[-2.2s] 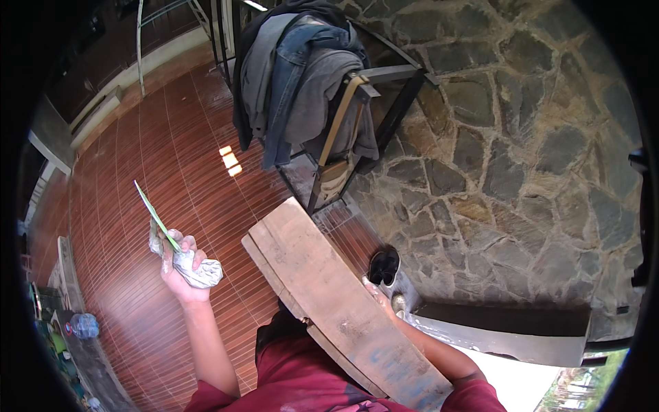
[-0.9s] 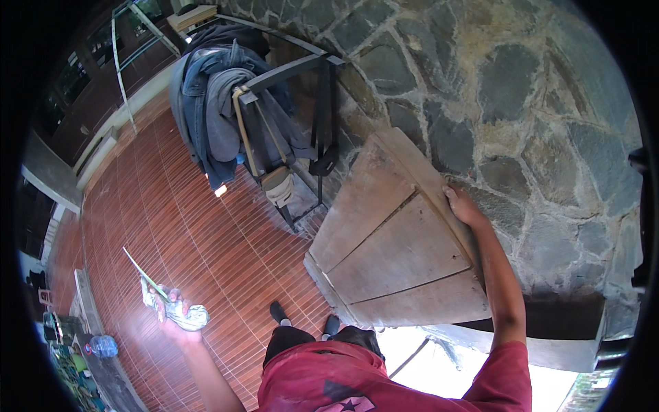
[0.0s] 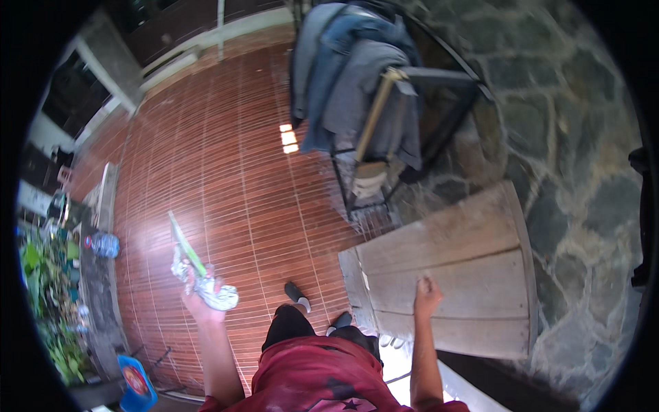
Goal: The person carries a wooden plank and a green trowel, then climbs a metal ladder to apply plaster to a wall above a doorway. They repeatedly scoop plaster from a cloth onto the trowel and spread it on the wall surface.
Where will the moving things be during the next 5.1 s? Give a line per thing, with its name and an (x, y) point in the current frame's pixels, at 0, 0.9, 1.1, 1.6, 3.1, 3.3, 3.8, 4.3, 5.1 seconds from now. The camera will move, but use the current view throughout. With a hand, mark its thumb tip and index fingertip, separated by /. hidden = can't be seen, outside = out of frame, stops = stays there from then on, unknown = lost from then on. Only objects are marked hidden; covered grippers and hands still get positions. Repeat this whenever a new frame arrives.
green plastic trowel: (186, 244) (158, 119) (154, 96) (168, 52) (169, 19) (169, 22) (160, 32) (148, 41) (135, 54)
crumpled gray cloth: (209, 288) (152, 137) (148, 110) (162, 61) (168, 21) (168, 23) (160, 31) (148, 41) (134, 55)
metal stepladder: hidden outside outside outside outside (234, 1) (251, 8) (243, 8) (234, 14)
left hand: (188, 270)/(189, 259) (152, 130)/(154, 130) (150, 104)/(150, 106) (165, 58)/(166, 58) (169, 20)/(168, 21) (169, 22)/(168, 23) (160, 30)/(160, 33) (148, 40)/(148, 42) (134, 54)/(135, 56)
right hand: (420, 279)/(426, 272) (237, 154)/(240, 150) (210, 114)/(212, 112) (193, 66)/(194, 66) (202, 20)/(203, 22) (218, 14)/(222, 13) (235, 21)/(238, 20) (224, 29)/(226, 27) (214, 30)/(216, 28)

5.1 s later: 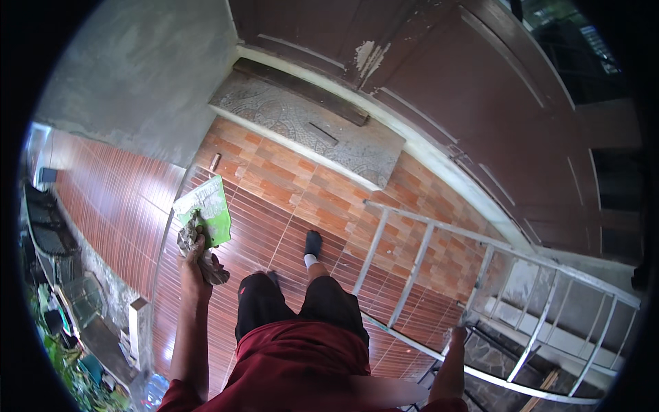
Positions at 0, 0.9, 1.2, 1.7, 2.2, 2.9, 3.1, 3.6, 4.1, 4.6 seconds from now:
green plastic trowel: (205, 212) (105, 186) (100, 167) (100, 165) (88, 171) (71, 169) (73, 176) (67, 186) (62, 194) (58, 203)
crumpled gray cloth: (201, 250) (101, 213) (94, 192) (88, 179) (77, 184) (63, 179) (64, 184) (59, 194) (55, 203) (52, 212)
metal stepladder: (494, 314) (435, 310) (431, 303) (376, 284) (327, 274) (283, 321) (269, 322) (486, 372) outside (231, 316)
left hand: (199, 237)/(201, 230) (100, 203)/(104, 201) (93, 182)/(100, 180) (90, 180)/(92, 177) (80, 184)/(82, 180) (64, 179)/(68, 176) (65, 185)/(69, 181) (60, 176)/(65, 166) (49, 181)/(52, 172) (53, 211)/(55, 207)
right hand: (451, 327)/(455, 327) (335, 311)/(344, 316) (327, 306)/(332, 310) (279, 270)/(280, 273) (238, 261)/(247, 266) (210, 299)/(214, 303) (199, 303)/(204, 307) (182, 241)/(200, 244) (165, 217)/(180, 222) (158, 265)/(170, 270)

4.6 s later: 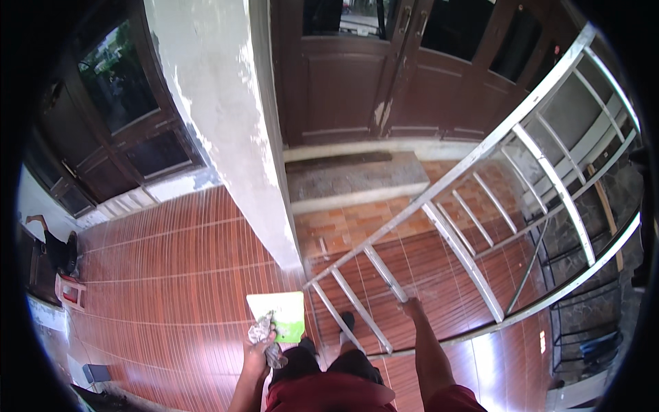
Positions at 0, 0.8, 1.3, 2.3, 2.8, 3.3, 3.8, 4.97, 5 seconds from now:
green plastic trowel: (279, 315) (279, 322) (266, 323) (266, 319) (269, 324) (262, 322) (286, 304) (278, 310) (277, 312)
crumpled gray cloth: (267, 339) (265, 342) (253, 345) (255, 341) (259, 347) (255, 347) (278, 332) (269, 336) (267, 338)
metal stepladder: (484, 237) (482, 251) (455, 250) (468, 283) (458, 270) (474, 263) (476, 253) stops
left hand: (272, 333)/(270, 328) (271, 338)/(268, 332) (258, 339)/(258, 335) (259, 334)/(259, 328) (264, 339)/(264, 335) (259, 339)/(255, 334) (282, 323)/(279, 316) (273, 327)/(269, 320) (272, 329)/(268, 322)
right hand: (396, 305)/(404, 304) (400, 314)/(407, 313) (374, 323)/(382, 320) (379, 341)/(384, 338) (376, 331)/(381, 329) (401, 321)/(406, 318) (407, 313)/(413, 310) (408, 323)/(418, 313) (409, 325)/(420, 316)

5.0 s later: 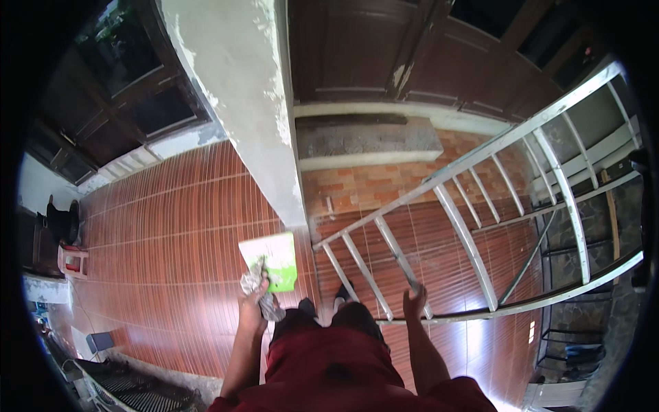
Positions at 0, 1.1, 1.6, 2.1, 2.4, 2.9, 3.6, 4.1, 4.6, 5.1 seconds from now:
green plastic trowel: (271, 262) (483, 354) (536, 306) (580, 265) (576, 211) (558, 175) (552, 161) (542, 156) hidden hidden
crumpled gray cloth: (259, 289) hidden hidden (572, 265) (571, 218) (554, 184) (549, 170) (542, 164) hidden hidden
metal stepladder: (484, 225) (567, 171) stops
left hand: (265, 280)/(261, 273) (463, 370)/(463, 360) (532, 313)/(531, 305) (573, 267)/(574, 264) (574, 219)/(572, 214) (558, 185)/(552, 179) (551, 174)/(550, 173) (544, 167)/(540, 165) (559, 169)/(553, 166) (566, 237)/(558, 235)
right hand: (407, 291)/(419, 283) (429, 358)/(431, 353) (469, 349)/(471, 346) (512, 318)/(511, 317) (527, 292)/(526, 291) (529, 232)/(527, 230) (528, 196)/(525, 195) (524, 182)/(521, 182) (521, 174)/(518, 175) (530, 203)/(526, 205)

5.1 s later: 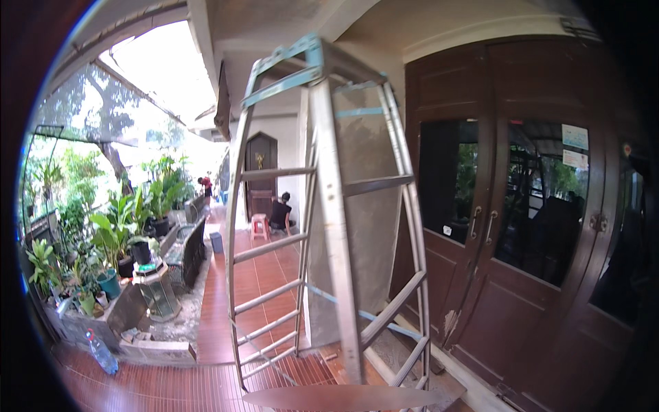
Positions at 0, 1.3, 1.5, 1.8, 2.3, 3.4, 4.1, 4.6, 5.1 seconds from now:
green plastic trowel: hidden (275, 294) (268, 279) (248, 243) (241, 230) (206, 196) (233, 193) (237, 200) (239, 202)
crumpled gray cloth: hidden (264, 306) (259, 292) (245, 256) (250, 252) (218, 214) (239, 209) (242, 214) (242, 216)
metal stepladder: (324, 247) (324, 247) (324, 247) (320, 249) (324, 279) (295, 255) (302, 246) (302, 234) (294, 237)
left hand: outside/(281, 407) (269, 302)/(269, 301) (260, 284)/(260, 285) (246, 253)/(248, 252) (240, 239)/(244, 240) (213, 207)/(211, 207) (241, 205)/(234, 201) (242, 210)/(238, 209) (242, 212)/(239, 208)
right hand: outside (416, 323)/(415, 324) (430, 344)/(433, 340) (425, 354)/(436, 337) (427, 370)/(422, 380) (332, 308)/(339, 319) (316, 261)/(321, 267) (295, 240)/(300, 249) (293, 240)/(294, 250)

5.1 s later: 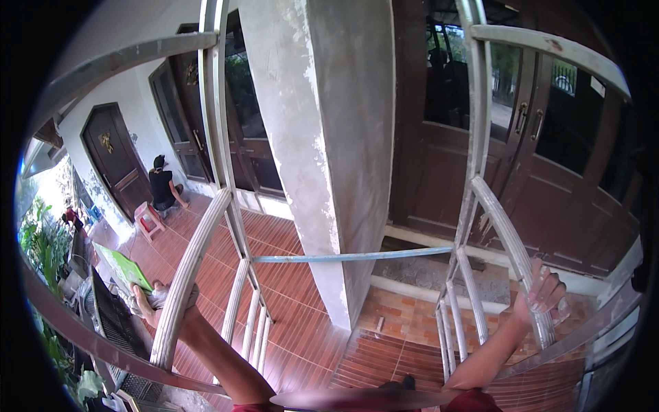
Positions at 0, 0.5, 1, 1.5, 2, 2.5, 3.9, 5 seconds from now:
green plastic trowel: (124, 269) (137, 257) (190, 331) outside (560, 367) hidden (531, 281) (482, 248)
crumpled gray cloth: (163, 297) (188, 298) (221, 365) outside hidden hidden (460, 341) (530, 250)
metal stepladder: (350, 252) (350, 279) (349, 315) (352, 234) stops
left hand: (152, 287)/(137, 282) (165, 283)/(147, 279) (199, 349)/(195, 340) outside (543, 401)/(543, 386) (582, 339)/(579, 329) (465, 335)/(459, 343) (534, 244)/(524, 251)
right hand: (567, 302)/(545, 311) (566, 302)/(549, 311) (564, 297)/(552, 291) outside (514, 408)/(516, 398) (570, 349)/(566, 347) (539, 270)/(535, 275) (489, 240)/(482, 244)

